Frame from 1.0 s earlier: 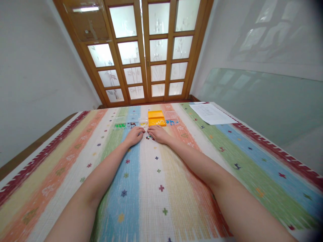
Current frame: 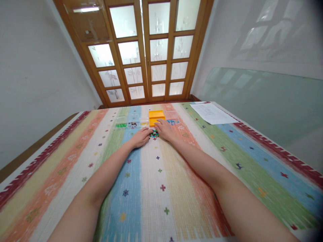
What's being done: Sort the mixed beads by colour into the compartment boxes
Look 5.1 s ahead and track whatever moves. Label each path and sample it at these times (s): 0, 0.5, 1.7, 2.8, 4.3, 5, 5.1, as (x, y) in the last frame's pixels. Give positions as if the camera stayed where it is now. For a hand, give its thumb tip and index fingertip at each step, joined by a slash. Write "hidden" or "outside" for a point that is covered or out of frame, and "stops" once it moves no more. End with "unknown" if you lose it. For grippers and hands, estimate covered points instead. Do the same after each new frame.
left hand: (148, 137)/(154, 133) (145, 135)/(150, 132) (144, 134)/(147, 134) stops
right hand: (156, 127)/(154, 125) (155, 127)/(154, 126) (152, 133)/(149, 132) stops

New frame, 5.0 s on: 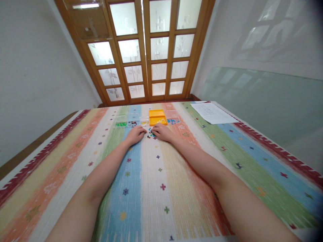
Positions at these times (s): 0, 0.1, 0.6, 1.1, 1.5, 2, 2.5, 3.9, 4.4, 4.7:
right hand: (152, 132)/(151, 133) (152, 132)/(151, 133) (152, 131)/(152, 133) (153, 129)/(151, 130) (154, 129)/(152, 129) (158, 127)/(154, 126) (156, 127)/(154, 127) (156, 129)/(154, 130) stops

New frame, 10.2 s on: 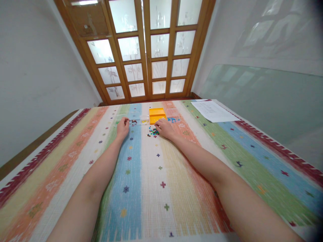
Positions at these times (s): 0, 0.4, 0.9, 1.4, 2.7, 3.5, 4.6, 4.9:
left hand: (128, 122)/(129, 121) (121, 122)/(120, 116) (136, 125)/(139, 124) (142, 128)/(144, 128) (146, 130)/(148, 130) (146, 126)/(146, 126) (138, 129)/(140, 128) (137, 128)/(139, 127)

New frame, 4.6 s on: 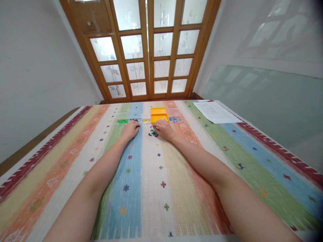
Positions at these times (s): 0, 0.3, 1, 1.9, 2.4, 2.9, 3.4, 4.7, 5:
left hand: (139, 128)/(141, 127) (138, 127)/(140, 126) (139, 127)/(142, 126) (133, 121)/(133, 117) (140, 125)/(142, 123) (144, 128)/(147, 128) (147, 132)/(150, 129) (147, 132)/(151, 131) (148, 130)/(150, 128)
right hand: (154, 127)/(153, 128) (154, 128)/(153, 129) (154, 130)/(153, 130) (153, 130)/(153, 130) (153, 130)/(151, 129) (154, 130)/(153, 130) (173, 115)/(172, 114) (160, 126)/(159, 127) (156, 126)/(155, 127)

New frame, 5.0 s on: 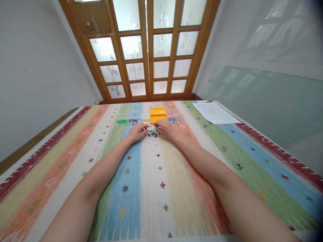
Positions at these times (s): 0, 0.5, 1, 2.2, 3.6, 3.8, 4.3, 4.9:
left hand: (147, 130)/(150, 128) (149, 129)/(149, 129) (150, 129)/(150, 128) (126, 121)/(126, 117) (145, 130)/(148, 130) (144, 131)/(148, 130) (141, 126)/(145, 125) (136, 125)/(138, 120)
right hand: (156, 126)/(154, 127) (152, 129)/(151, 130) (151, 128)/(150, 129) (151, 130)/(151, 131) (153, 126)/(153, 129) (153, 127)/(152, 129) (153, 127)/(152, 130) (149, 135)/(146, 135)

